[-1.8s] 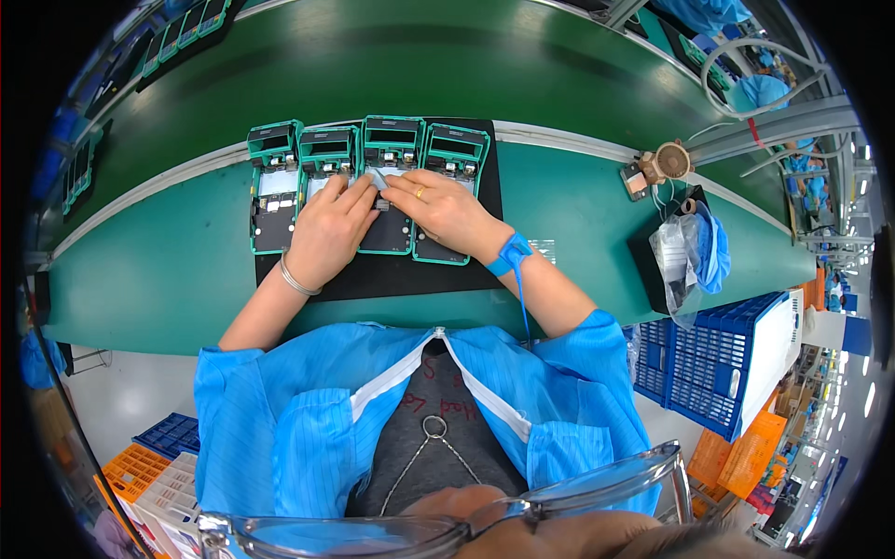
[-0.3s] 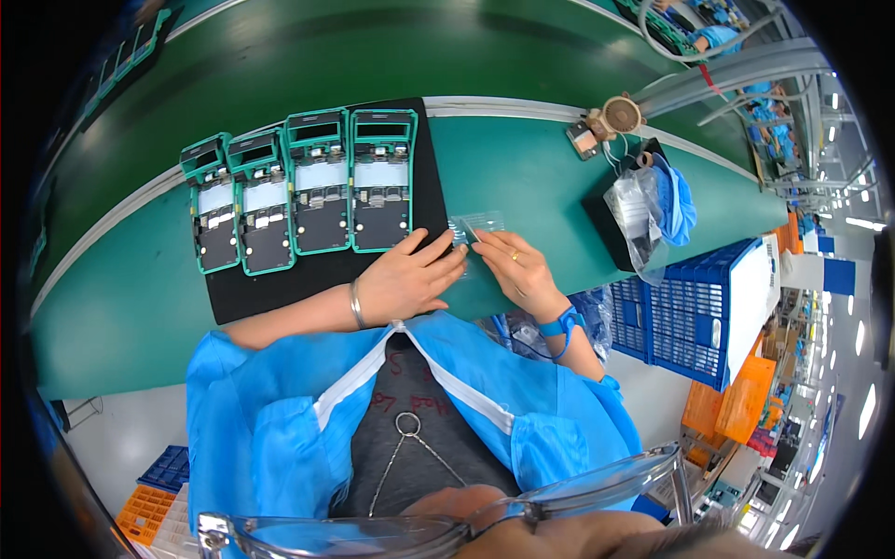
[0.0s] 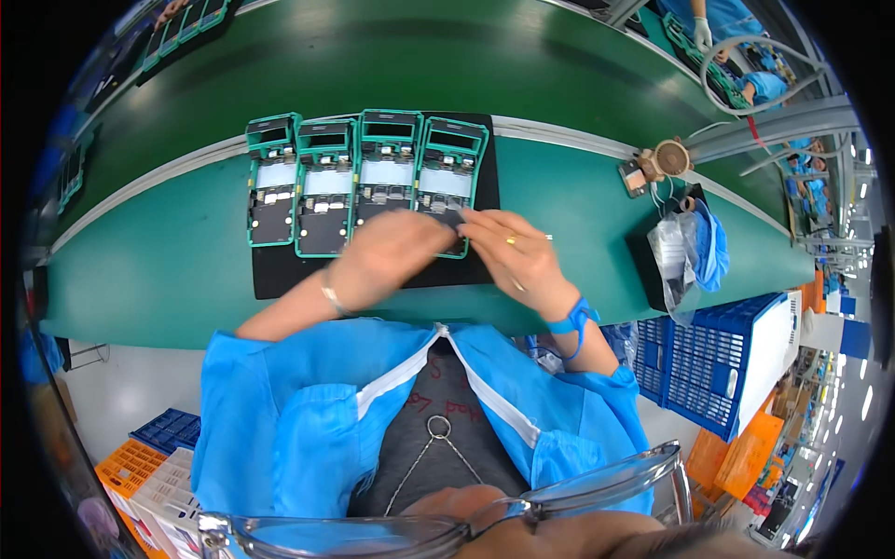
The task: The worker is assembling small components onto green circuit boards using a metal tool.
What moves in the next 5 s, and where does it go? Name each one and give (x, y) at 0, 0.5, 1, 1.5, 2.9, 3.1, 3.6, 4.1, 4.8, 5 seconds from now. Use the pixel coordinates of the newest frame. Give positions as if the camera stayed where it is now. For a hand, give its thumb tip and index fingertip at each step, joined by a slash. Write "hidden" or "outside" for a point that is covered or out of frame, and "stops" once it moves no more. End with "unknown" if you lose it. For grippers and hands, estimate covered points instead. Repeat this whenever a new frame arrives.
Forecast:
metal tweezers: (492, 257) (331, 194) (329, 194) (339, 196) (403, 253) (289, 191) (274, 184) (276, 186) (508, 238) (517, 333)
left hand: (416, 254)/(440, 235) (314, 218)/(314, 195) (315, 217)/(314, 197) (316, 215)/(321, 194) (288, 207)/(287, 193) (264, 209)/(264, 190) (267, 210)/(265, 190) (268, 210)/(266, 188) (275, 235)/(271, 208) (344, 307)/(357, 258)
right hand: (476, 246)/(465, 229) (350, 220)/(331, 203) (346, 219)/(325, 201) (354, 220)/(342, 199) (382, 242)/(361, 229) (310, 217)/(291, 205) (290, 206)/(280, 195) (292, 209)/(280, 196) (473, 219)/(462, 199) (465, 279)/(459, 275)

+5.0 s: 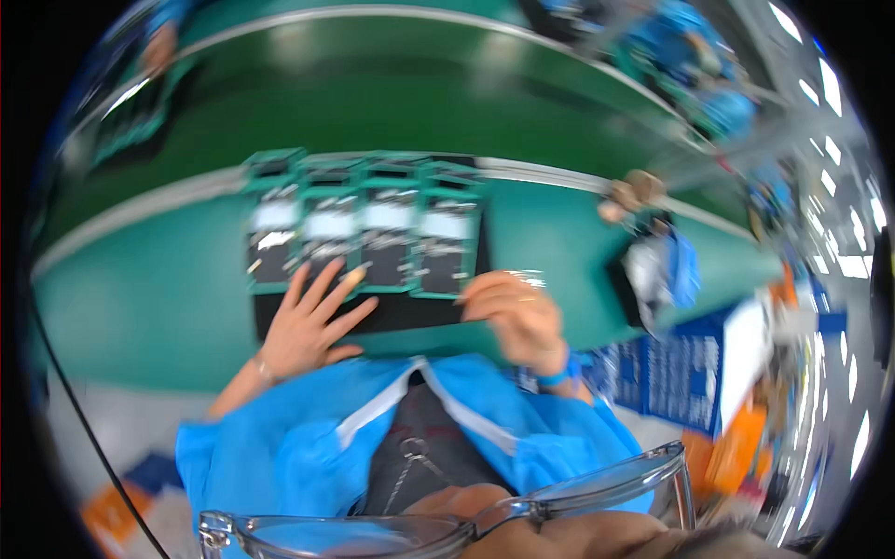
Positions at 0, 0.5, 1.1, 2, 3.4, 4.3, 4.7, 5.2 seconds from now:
black mat with four green device housings: (368, 246) (357, 198) (415, 283) stops
metal tweezers: (525, 361) outside (583, 554) outside outside (679, 550) (686, 549) outside
left hand: (346, 345)/(360, 297) (326, 217)/(334, 188) (437, 221)/(450, 199) (436, 217)/(441, 200) (447, 211)/(450, 197) stops
right hand: (479, 316)/(473, 313) outside outside outside/(690, 525) (674, 526)/outside outside outside/(700, 526) outside/(705, 548)

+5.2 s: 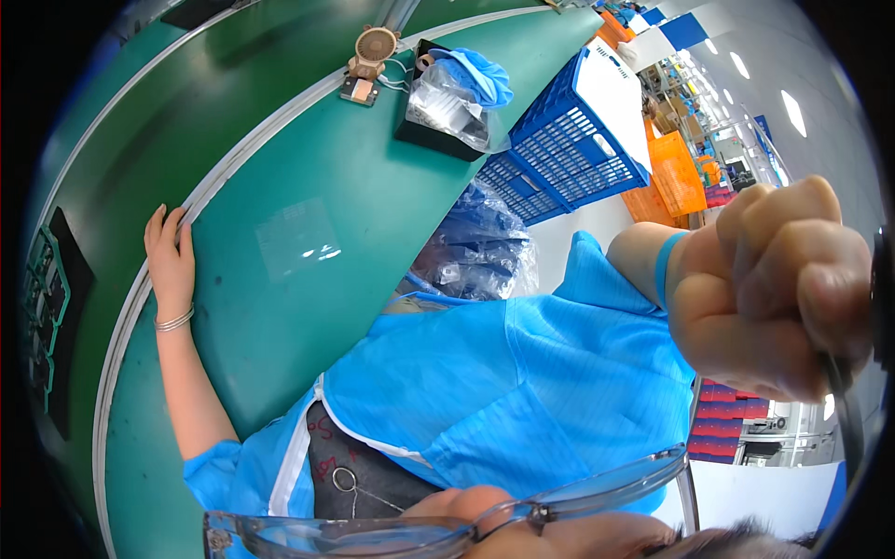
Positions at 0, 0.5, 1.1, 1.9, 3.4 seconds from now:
metal tweezers: (839, 384) (836, 440) outside (189, 536) (378, 153)
left hand: (183, 226)/(178, 211) (182, 227)/(178, 213) (165, 219)/(167, 206) (169, 219)/(171, 208) (154, 204)/(162, 194)
right hand: (796, 413)/(830, 305) (783, 454)/(774, 398) (358, 305)/(332, 306) (185, 505)/(178, 519) (374, 163)/(378, 157)

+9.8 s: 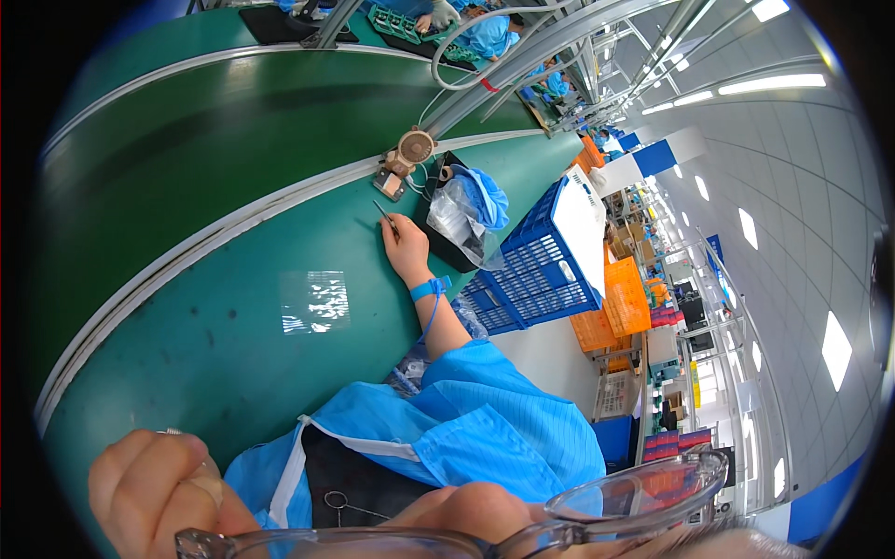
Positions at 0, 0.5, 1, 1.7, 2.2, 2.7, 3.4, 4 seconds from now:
left hand: (185, 453)/(185, 486) (206, 472)/(200, 489) (218, 487)/(216, 496) (221, 465)/(212, 479) (217, 451)/(210, 461) (207, 444)/(209, 477) (196, 426)/(226, 477) (231, 475)/(219, 462)

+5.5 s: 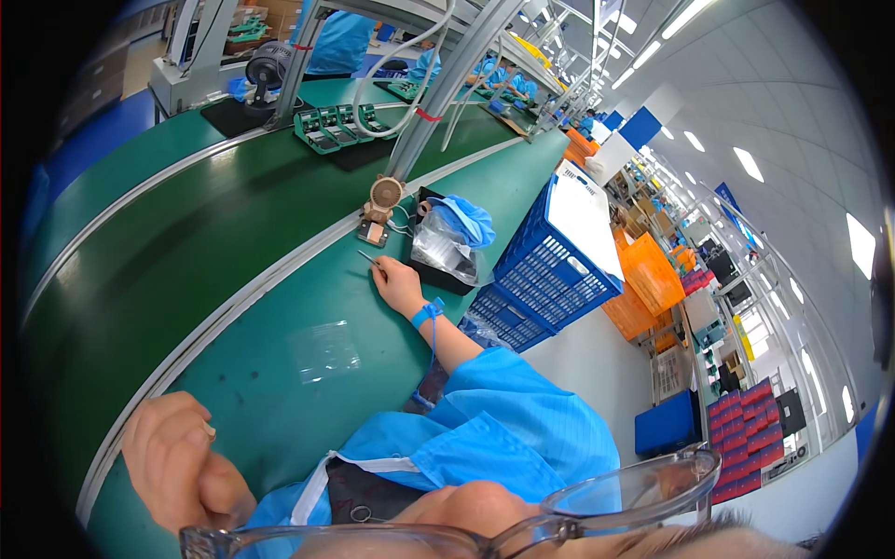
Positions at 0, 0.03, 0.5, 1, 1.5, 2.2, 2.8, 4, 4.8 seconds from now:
metal tweezers: (372, 261) (372, 261) (371, 260) (371, 261) (372, 258) (373, 259) hidden (367, 255) (342, 240)
left hand: (205, 451)/(191, 421) (206, 452)/(192, 421) (216, 459)/(199, 424) (217, 456)/(200, 418) (224, 476)/(199, 429) (211, 452)/(201, 434) (205, 440)/(201, 427) (158, 467)/(139, 434) (225, 355)/(239, 349)

